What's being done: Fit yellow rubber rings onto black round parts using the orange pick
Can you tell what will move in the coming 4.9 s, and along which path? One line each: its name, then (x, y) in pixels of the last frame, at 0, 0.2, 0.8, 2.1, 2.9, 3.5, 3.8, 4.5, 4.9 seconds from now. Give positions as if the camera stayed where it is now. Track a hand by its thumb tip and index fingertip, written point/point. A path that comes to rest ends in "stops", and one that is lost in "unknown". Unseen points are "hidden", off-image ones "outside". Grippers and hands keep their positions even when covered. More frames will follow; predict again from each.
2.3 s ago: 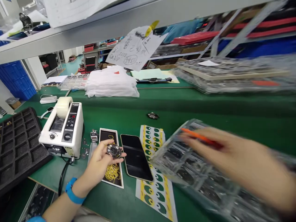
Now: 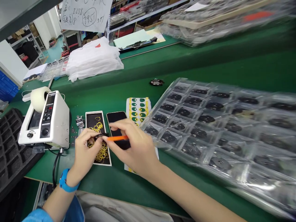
orange pick: (117, 138) (125, 161) (123, 144) (118, 142) (120, 153) (121, 151) (118, 144) (118, 147) (116, 145)
black round part: (99, 136) (94, 136) (99, 137) (99, 139) (96, 143) (96, 141) (96, 137) stops
left hand: (103, 137)/(101, 139) (102, 135)/(94, 136) (105, 135)/(101, 131) (107, 139)/(101, 136) (103, 143)/(99, 143) (104, 141)/(98, 140) (104, 136)/(99, 138) (99, 135)/(95, 139) (98, 132)/(97, 134)
right hand: (108, 135)/(109, 135) (109, 147)/(106, 149) (108, 136)/(103, 137) (106, 137)/(102, 139) (106, 142)/(104, 146) (105, 140)/(109, 150) (106, 138)/(113, 148) (104, 140)/(111, 149) (104, 140)/(111, 148)

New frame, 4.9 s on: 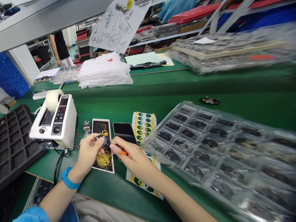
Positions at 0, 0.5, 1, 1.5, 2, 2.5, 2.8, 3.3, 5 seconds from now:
orange pick: (123, 152) (128, 149) (128, 152) (141, 151) (135, 148) (134, 147) (133, 147) (133, 146) hidden
black round part: (104, 142) (110, 144) (110, 139) (112, 139) (110, 148) (109, 147) (109, 148) (108, 147) outside
left hand: (107, 137)/(105, 140) (106, 143)/(110, 137) (47, 151)/(56, 154) (59, 145)/(60, 155) (105, 146)/(102, 155) (103, 144)/(100, 154) (103, 144)/(99, 153) (103, 144)/(99, 151) outside
right hand: (111, 145)/(117, 154) (112, 138)/(115, 153) (112, 148)/(114, 151) (115, 146)/(120, 154) (117, 146)/(120, 159) (115, 145)/(119, 157) stops

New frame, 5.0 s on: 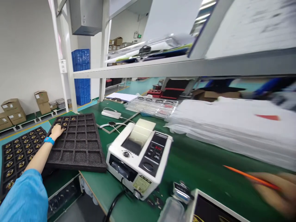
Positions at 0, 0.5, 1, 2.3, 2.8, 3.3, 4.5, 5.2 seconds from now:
black round part: hidden hidden (177, 193) hidden hidden outside outside outside
left hand: (65, 128)/(63, 126) (69, 117)/(67, 114) (171, 186)/(180, 177) unknown

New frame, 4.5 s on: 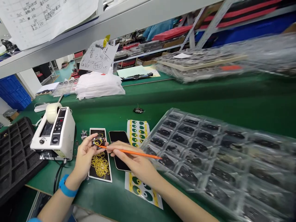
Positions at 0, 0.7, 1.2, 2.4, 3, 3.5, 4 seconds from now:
orange pick: (131, 152) (136, 168) (120, 173) (140, 179) (115, 158) (120, 159) (116, 158)
black round part: (98, 142) (106, 149) (103, 150) (99, 157) (107, 156) (106, 156) (86, 140)
left hand: (98, 145)/(97, 134) (105, 150)/(105, 140) (105, 151)/(105, 141) (107, 155)/(104, 152) (111, 163)/(110, 146) (110, 164)/(109, 147) (91, 142)/(86, 133)
right hand: (112, 149)/(103, 150) (116, 154)/(109, 151) (118, 163)/(105, 159) (125, 164)/(113, 157) (114, 153)/(110, 156) (113, 157)/(115, 163) (110, 157)/(110, 164)

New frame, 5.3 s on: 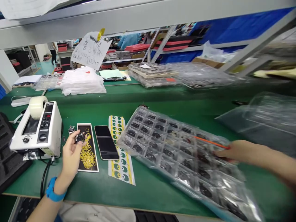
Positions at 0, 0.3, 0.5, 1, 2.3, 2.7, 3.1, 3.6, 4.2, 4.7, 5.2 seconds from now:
orange pick: hidden (180, 117) (112, 130) (104, 135) (105, 140) (101, 140) (99, 141) (97, 142) (96, 142) (95, 144) (96, 141)
black round part: (80, 138) (82, 139) (85, 140) (90, 144) (94, 145) (94, 146) stops
small silver disc: hidden hidden (106, 136) (97, 141) (95, 145) (94, 145) (94, 145) (94, 146) stops
left hand: (82, 140)/(80, 132) (82, 142)/(81, 132) (88, 145)/(85, 133) (93, 149)/(91, 135) (98, 149)/(96, 137) (99, 151)/(96, 139) (97, 151)/(98, 141) (95, 153)/(98, 139) (95, 152)/(98, 140) (96, 146)/(94, 142) (95, 145)/(93, 141)

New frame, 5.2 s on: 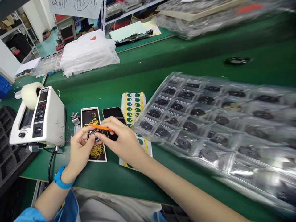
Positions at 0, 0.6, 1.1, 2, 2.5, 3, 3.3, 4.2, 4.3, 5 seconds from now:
orange pick: (100, 128) (102, 126) (103, 134) (99, 145) (98, 150) (97, 148) (97, 149) (105, 142) (104, 144) (106, 133)
black round part: (95, 136) (95, 136) (93, 134) (93, 134) (94, 135) (94, 136) (94, 136) (89, 140) (89, 140) (90, 136)
left hand: (98, 134)/(96, 129) (99, 134)/(99, 130) (96, 132)/(90, 131) (101, 136)/(93, 133) (100, 138)/(97, 132) (98, 139)/(98, 133) (99, 139)/(97, 134) (95, 140)/(89, 138) (94, 141)/(89, 139) (96, 133)/(93, 136)
right hand: (98, 132)/(96, 133) (99, 132)/(101, 137) (97, 135)/(97, 133) (100, 134)/(98, 135) (101, 135)/(97, 137) (101, 135)/(98, 138) (100, 136)/(98, 138) (100, 140)/(101, 146) (99, 140)/(102, 148) (97, 133)/(104, 143)

